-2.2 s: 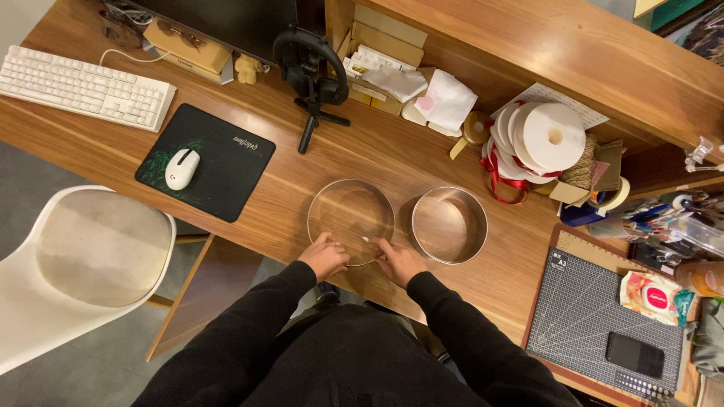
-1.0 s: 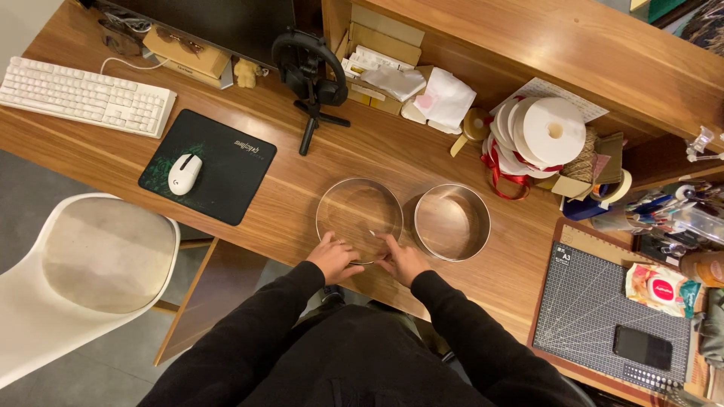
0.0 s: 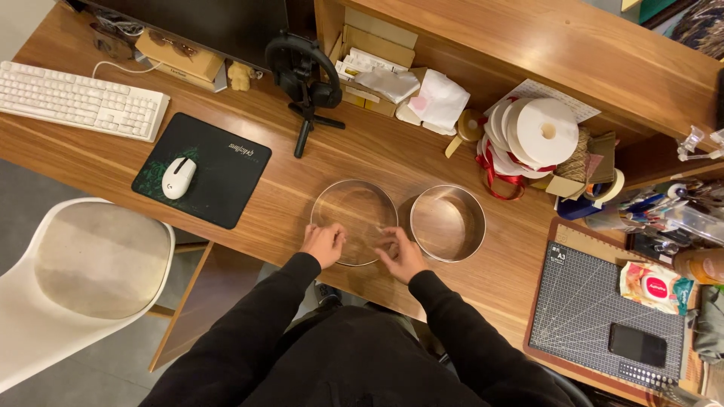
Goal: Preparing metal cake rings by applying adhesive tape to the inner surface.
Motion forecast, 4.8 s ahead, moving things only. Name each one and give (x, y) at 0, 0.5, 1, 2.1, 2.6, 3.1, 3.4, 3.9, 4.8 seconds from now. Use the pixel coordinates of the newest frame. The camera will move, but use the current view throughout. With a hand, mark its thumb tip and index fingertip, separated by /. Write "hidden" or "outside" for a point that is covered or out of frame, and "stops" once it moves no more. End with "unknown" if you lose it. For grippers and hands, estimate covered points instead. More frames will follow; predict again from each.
clear adhesive tape strip: (363, 237) (358, 237) (357, 239) (360, 236) (355, 221) (357, 234) (362, 242) (363, 257) hidden
left hand: (340, 238)/(343, 240) (338, 236)/(344, 236) (340, 237)/(347, 234) (343, 239)/(350, 239) (335, 231)/(342, 230) (333, 243)/(337, 236) (348, 261)/(351, 255) (354, 266)/(357, 260) (356, 270)/(352, 267)
right hand: (376, 252)/(382, 232) (374, 229)/(375, 232) (370, 233)/(370, 234) (363, 237)/(372, 234) (358, 274)/(372, 241) (370, 236)/(371, 235) (367, 235)/(368, 230) (369, 251)/(379, 252) (371, 269)/(369, 257)

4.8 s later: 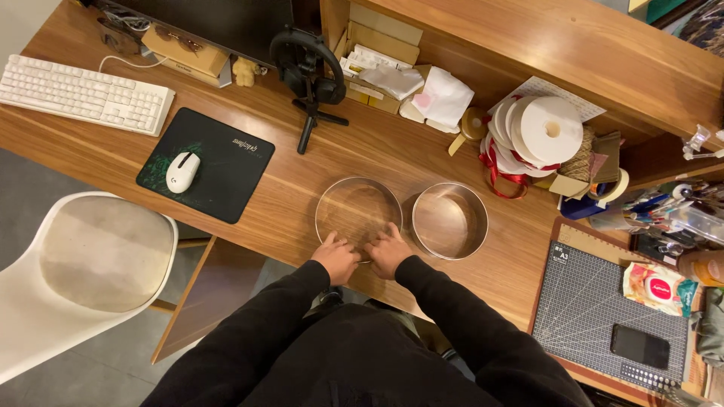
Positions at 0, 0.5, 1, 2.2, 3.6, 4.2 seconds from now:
left hand: (358, 265)/(354, 262) (358, 266)/(351, 263) (360, 265)/(351, 263) (349, 268)/(350, 256) (338, 267)/(339, 265) (360, 270)/(358, 251)
right hand: (374, 265)/(371, 253) (375, 264)/(372, 254) (367, 268)/(366, 255) (369, 260)/(369, 260) (378, 259)/(378, 259) (421, 256)/(427, 257)

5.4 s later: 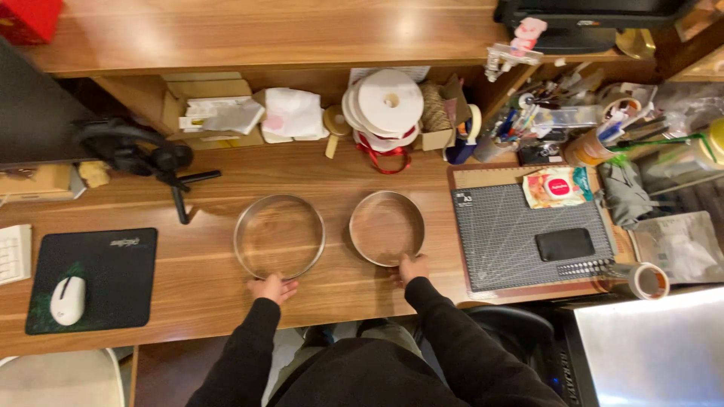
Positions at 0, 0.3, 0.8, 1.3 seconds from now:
left hand: (282, 274)/(265, 276) (275, 269)/(253, 278) (255, 271)/(245, 274) (274, 260)/(265, 279)
right hand: (402, 255)/(415, 256) (402, 256)/(411, 255) (409, 252)/(422, 239) (397, 249)/(417, 245)

